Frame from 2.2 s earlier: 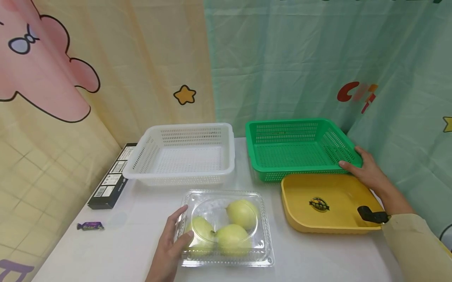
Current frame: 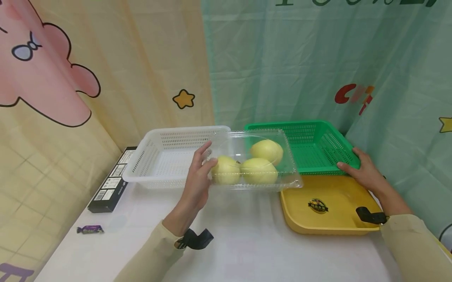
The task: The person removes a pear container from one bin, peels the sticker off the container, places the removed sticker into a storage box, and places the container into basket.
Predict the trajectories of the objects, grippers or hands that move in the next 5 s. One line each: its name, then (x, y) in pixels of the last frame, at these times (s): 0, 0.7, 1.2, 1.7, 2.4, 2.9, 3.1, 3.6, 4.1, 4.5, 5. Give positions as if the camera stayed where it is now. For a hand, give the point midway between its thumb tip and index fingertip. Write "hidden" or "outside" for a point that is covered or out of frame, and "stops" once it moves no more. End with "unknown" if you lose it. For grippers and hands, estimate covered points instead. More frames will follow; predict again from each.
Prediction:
clear plastic container of pears: (251, 160) (272, 148) (287, 144) (298, 142) (298, 148) (298, 150) (296, 152) stops
left hand: (212, 150) (236, 135) (253, 128) (267, 127) (270, 134) (272, 137) (272, 140) (273, 145) (272, 145) stops

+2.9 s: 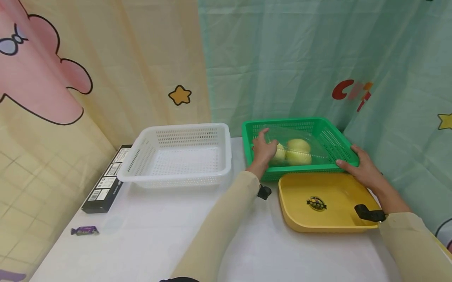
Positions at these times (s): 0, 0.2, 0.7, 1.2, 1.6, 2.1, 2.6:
left hand: (271, 134) (271, 138) (272, 143) (271, 142) (272, 140) (271, 139) (259, 143)

